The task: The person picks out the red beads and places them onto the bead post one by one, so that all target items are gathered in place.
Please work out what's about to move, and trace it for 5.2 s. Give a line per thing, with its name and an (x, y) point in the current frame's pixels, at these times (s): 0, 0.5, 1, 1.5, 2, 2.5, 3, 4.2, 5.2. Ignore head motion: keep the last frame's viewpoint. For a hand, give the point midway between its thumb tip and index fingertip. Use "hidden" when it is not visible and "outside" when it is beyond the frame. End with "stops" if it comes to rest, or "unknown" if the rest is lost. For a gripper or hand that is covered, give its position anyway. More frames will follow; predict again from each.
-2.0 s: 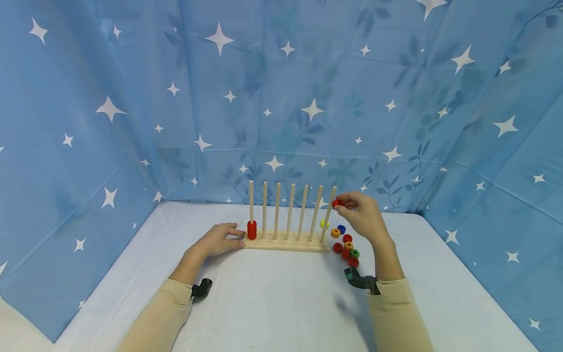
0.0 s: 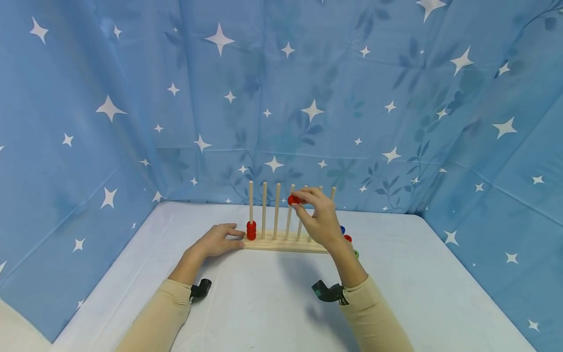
red wooden bead: (293, 199) (283, 195) (272, 190) (264, 184) (261, 181) (255, 180) (253, 179) stops
right hand: (296, 200) (285, 195) (273, 190) (266, 184) (262, 180) (258, 179) (255, 179) (251, 181) (251, 182)

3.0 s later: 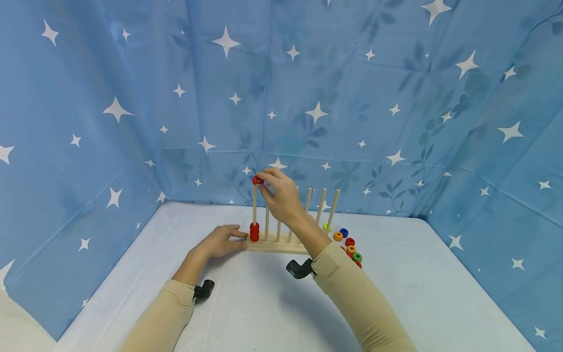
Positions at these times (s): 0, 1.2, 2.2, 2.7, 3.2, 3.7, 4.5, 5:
red wooden bead: (257, 180) (254, 183) (255, 183) (254, 183) (255, 221) stops
right hand: (259, 180) (255, 183) (255, 183) (255, 183) (255, 183) (258, 183) (272, 191) (280, 201)

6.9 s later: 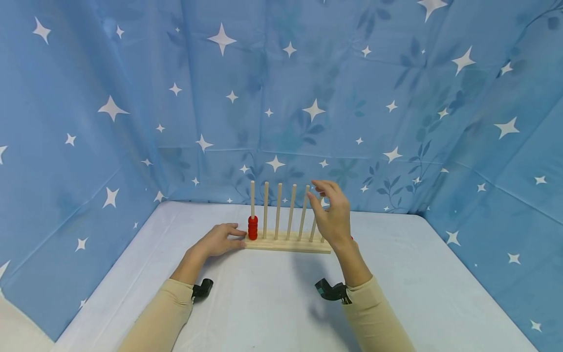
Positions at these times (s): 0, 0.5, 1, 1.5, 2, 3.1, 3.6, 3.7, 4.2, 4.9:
right hand: (314, 188) (333, 183) (351, 182) (354, 189) (352, 204) (349, 229) (348, 241) (347, 243) (347, 252) (347, 256)

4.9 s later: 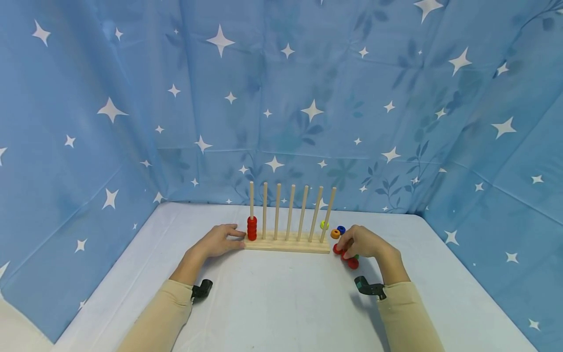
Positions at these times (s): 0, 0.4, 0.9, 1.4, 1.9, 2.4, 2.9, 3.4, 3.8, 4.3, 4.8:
red wooden bead: (344, 255) (343, 255) (343, 254) (346, 240) (344, 231) (344, 227) (340, 222) (337, 217) (329, 214) (321, 209) (315, 206)
right hand: (346, 256) (347, 258) (347, 259) (346, 248) (345, 235) (345, 232) (340, 225) (338, 219) (330, 217) (322, 213) (315, 208)

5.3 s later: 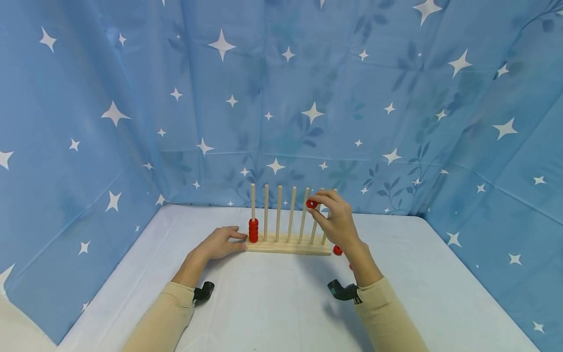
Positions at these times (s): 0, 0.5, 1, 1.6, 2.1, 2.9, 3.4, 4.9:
red wooden bead: (311, 203) (303, 197) (293, 194) (285, 191) (279, 186) (266, 181) (261, 181) (252, 184)
right hand: (312, 205) (304, 198) (294, 195) (285, 191) (279, 187) (267, 181) (261, 181) (252, 184)

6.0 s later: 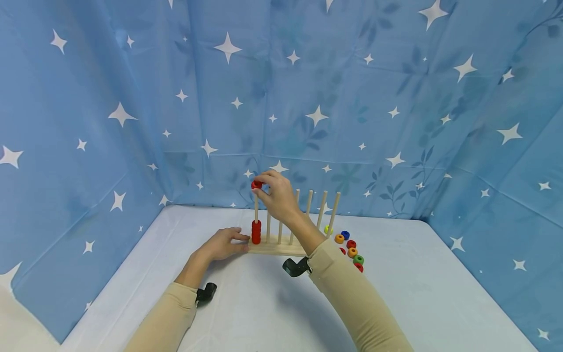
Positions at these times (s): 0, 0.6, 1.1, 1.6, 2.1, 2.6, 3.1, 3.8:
red wooden bead: (257, 185) (257, 187) (257, 190) (257, 218) stops
right hand: (255, 186) (256, 188) (256, 189) (259, 185) (274, 191) (282, 199) (288, 210) (307, 203)

